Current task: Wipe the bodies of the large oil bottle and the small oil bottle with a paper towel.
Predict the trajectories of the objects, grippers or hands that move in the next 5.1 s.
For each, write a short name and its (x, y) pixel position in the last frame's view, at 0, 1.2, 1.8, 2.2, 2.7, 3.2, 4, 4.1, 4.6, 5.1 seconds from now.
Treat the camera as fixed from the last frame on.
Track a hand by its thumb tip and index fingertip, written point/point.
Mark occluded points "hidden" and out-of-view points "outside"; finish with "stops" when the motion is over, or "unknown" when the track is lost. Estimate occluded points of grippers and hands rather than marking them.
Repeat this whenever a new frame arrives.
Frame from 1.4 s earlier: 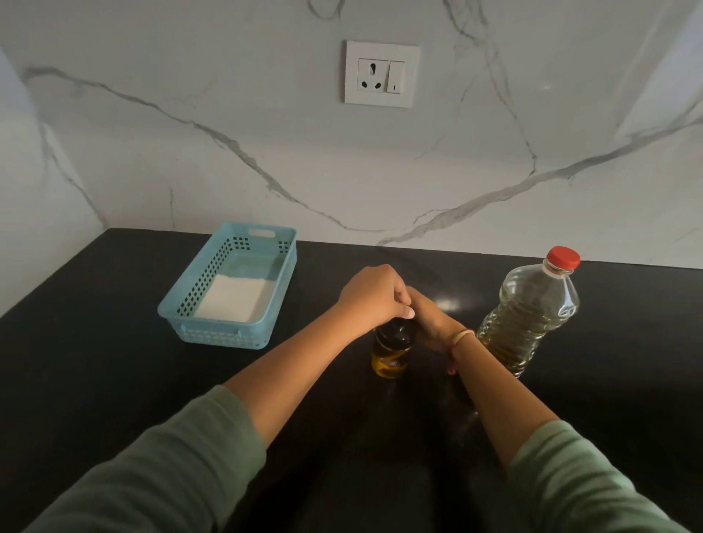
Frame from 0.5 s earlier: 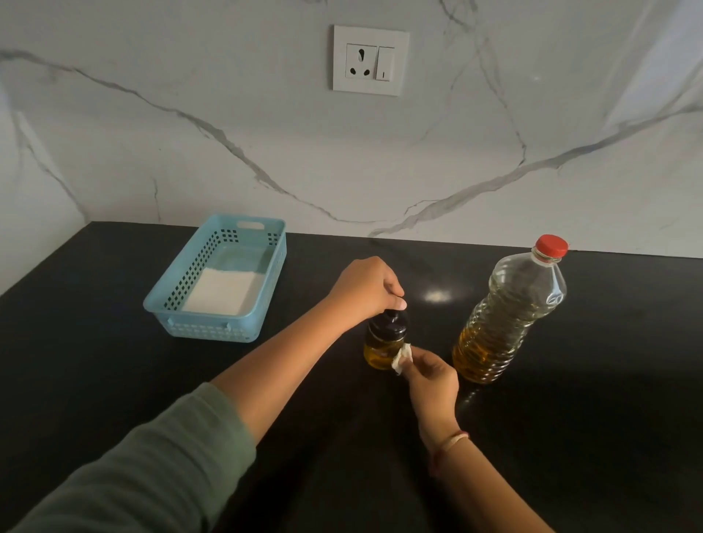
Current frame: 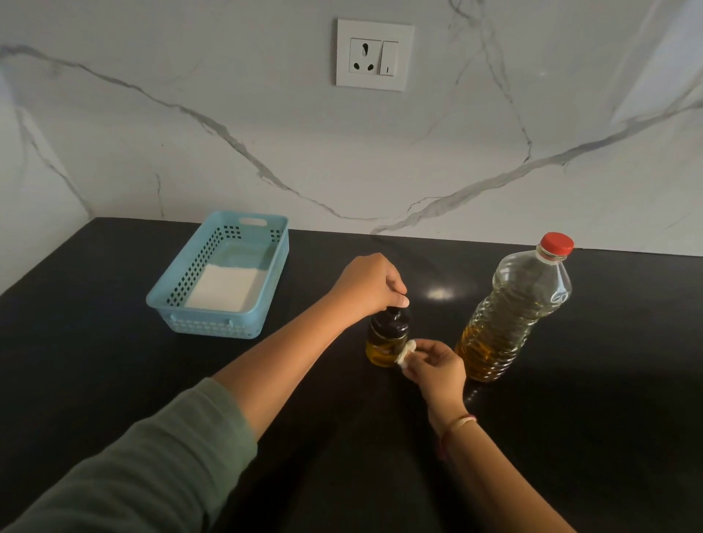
crumpled white paper towel: (406, 353) (414, 330) (413, 334) (418, 319) (413, 337) (415, 316) (409, 342) (409, 345) (410, 345) hidden
right hand: (409, 355)/(410, 343) (414, 333)/(410, 324) (416, 329)/(413, 322) (418, 314)/(415, 305) (417, 331)/(410, 316) (419, 318)/(410, 303) (408, 334)/(397, 332) (412, 336)/(402, 332) (409, 335)/(398, 336) (411, 329)/(393, 323)

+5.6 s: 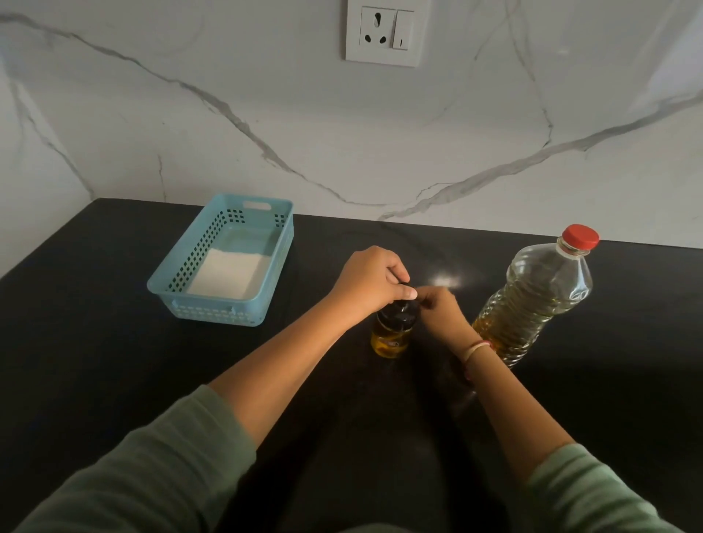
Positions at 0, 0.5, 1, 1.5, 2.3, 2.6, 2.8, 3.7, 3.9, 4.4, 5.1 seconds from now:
crumpled white paper towel: hidden hidden hidden hidden (390, 287) (378, 302) (379, 303) (371, 321) (377, 308) stops
left hand: (417, 293)/(409, 279) (418, 293)/(408, 280) (416, 291)/(410, 284) (400, 289)/(409, 278) (389, 283)/(393, 283) (383, 291)/(392, 286) (383, 294)/(393, 289) (376, 320)/(382, 316) (385, 299)/(390, 294) (381, 303)/(383, 300) (374, 304)/(374, 298)
right hand: (415, 305)/(398, 303) (416, 310)/(397, 307) (406, 280)/(387, 285) (389, 295)/(389, 273) (382, 307)/(385, 261) (385, 309)/(388, 282) (396, 296)/(392, 273) (400, 295)/(395, 277) stops

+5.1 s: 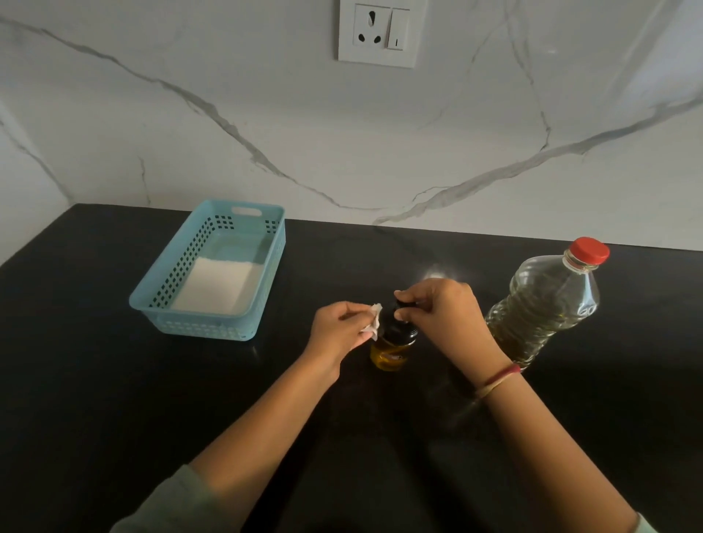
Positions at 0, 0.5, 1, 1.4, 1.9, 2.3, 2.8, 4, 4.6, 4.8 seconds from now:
crumpled white paper towel: (373, 321) (373, 332) (378, 343) (375, 359) (379, 362) (394, 346) (403, 356) (399, 370) (407, 370) (412, 370)
left hand: (371, 315)/(371, 309) (371, 327)/(364, 311) (375, 341)/(371, 330) (376, 359)/(370, 349) (378, 361)/(370, 351) (395, 346)/(381, 337) (403, 354)/(386, 350) (402, 367)/(387, 368) (405, 373)/(394, 371) (398, 340)/(380, 334)
right hand: (397, 309)/(395, 291) (398, 309)/(395, 289) (398, 309)/(396, 289) (398, 309)/(395, 288) (397, 309)/(395, 289) (398, 309)/(395, 289) (397, 309)/(394, 290) (399, 309)/(400, 295) (402, 380)/(388, 360) (415, 378)/(410, 371)

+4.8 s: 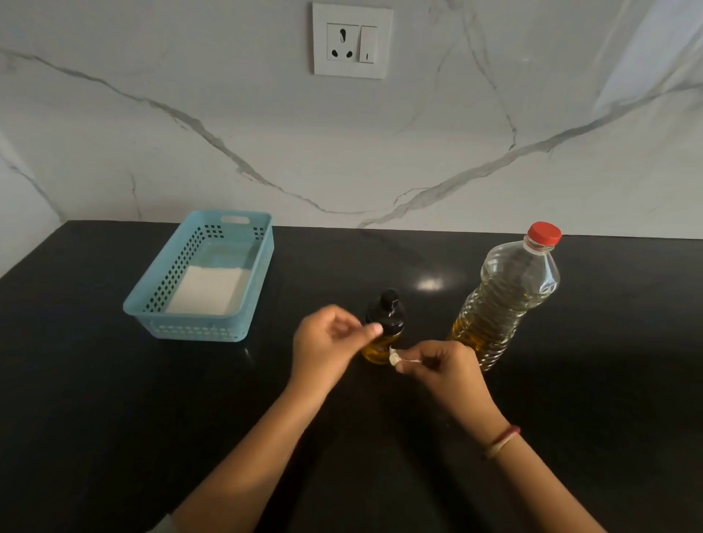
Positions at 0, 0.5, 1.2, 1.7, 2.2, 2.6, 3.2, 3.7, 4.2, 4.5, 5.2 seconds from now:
crumpled white paper towel: (395, 357) (390, 337) (398, 332) (405, 327) (406, 330) (404, 342) (402, 345) (398, 350) (393, 354) (391, 348) (411, 305)
left hand: (380, 329)/(363, 325) (401, 315)/(393, 298) (400, 317)/(395, 301) (400, 317)/(396, 300) (400, 315)/(394, 300) (400, 315)/(394, 298) (400, 316)/(394, 299) (399, 316)/(393, 299) (399, 314)/(393, 297) (399, 314)/(391, 298) (397, 315)/(380, 294)
right hand: (399, 365)/(394, 358) (405, 352)/(396, 335) (412, 342)/(404, 336) (416, 336)/(409, 328) (419, 338)/(410, 333) (407, 344)/(396, 337) (407, 339)/(393, 331) (397, 330)/(381, 320) (392, 360)/(396, 358) (386, 354)/(397, 349) (416, 315)/(412, 298)

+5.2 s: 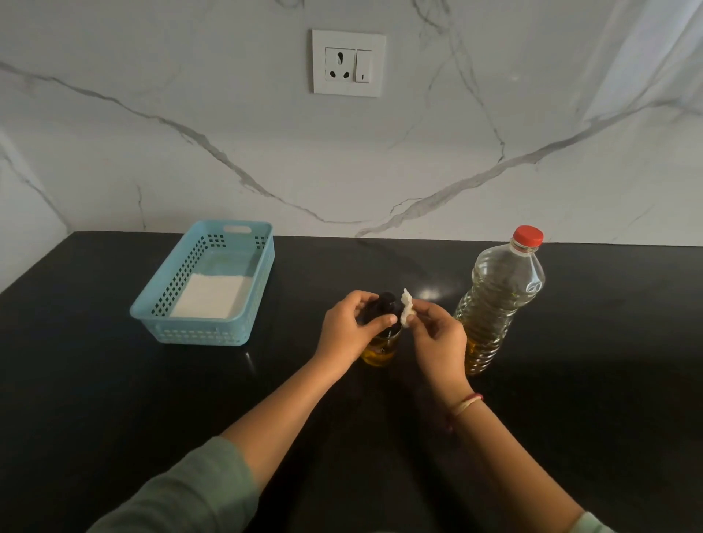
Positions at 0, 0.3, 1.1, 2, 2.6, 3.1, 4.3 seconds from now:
crumpled white paper towel: (406, 308) (394, 298) (393, 297) (377, 294) (370, 301) (365, 307) (366, 328)
left hand: (393, 316)/(377, 298) (392, 319)/(379, 296) (394, 320)/(371, 286) (396, 317)/(373, 278) (395, 316)/(379, 295) (366, 319)/(364, 321) (366, 323)/(367, 311)
right hand: (412, 316)/(408, 300) (408, 303)/(388, 294) (402, 298)/(388, 296) (371, 296)/(377, 288) (394, 301)/(377, 295) stops

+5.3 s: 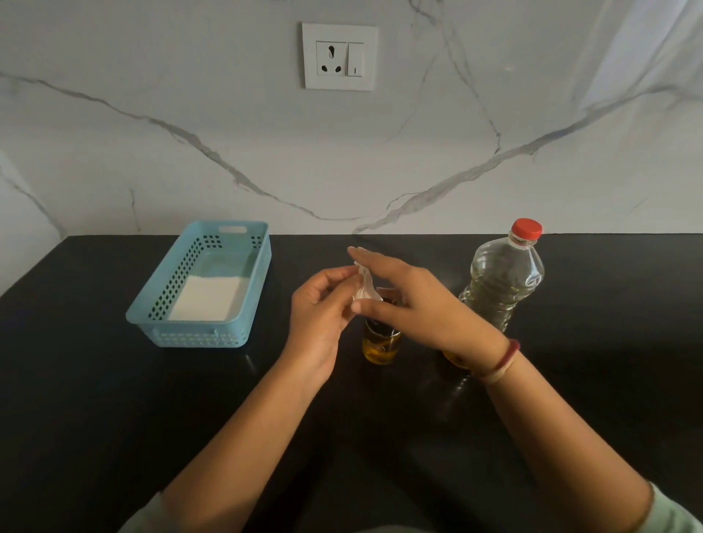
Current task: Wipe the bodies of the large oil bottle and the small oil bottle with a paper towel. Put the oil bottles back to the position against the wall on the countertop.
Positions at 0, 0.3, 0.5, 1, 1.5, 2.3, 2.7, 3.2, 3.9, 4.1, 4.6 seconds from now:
crumpled white paper towel: (366, 286) (377, 287) (384, 289) (394, 291) (387, 280) (411, 305) (420, 295) (486, 320) (614, 368) (651, 398) outside
left hand: (358, 278)/(361, 267) (373, 279)/(377, 270) (381, 283)/(384, 274) (383, 273)/(397, 277) (385, 272)/(401, 265) (395, 293)/(416, 298) (397, 283)/(407, 276) (418, 276)/(432, 269) (550, 341)/(576, 343) (606, 373)/(625, 369) (695, 459)/outside
right hand: (351, 303)/(348, 246) (373, 301)/(363, 257) (379, 293)/(373, 264) (385, 281)/(389, 280) (391, 292)/(395, 260) (403, 309)/(403, 286) (426, 297)/(415, 280) (458, 294)/(455, 316) (600, 320)/(597, 356) (639, 354)/(619, 363) outside

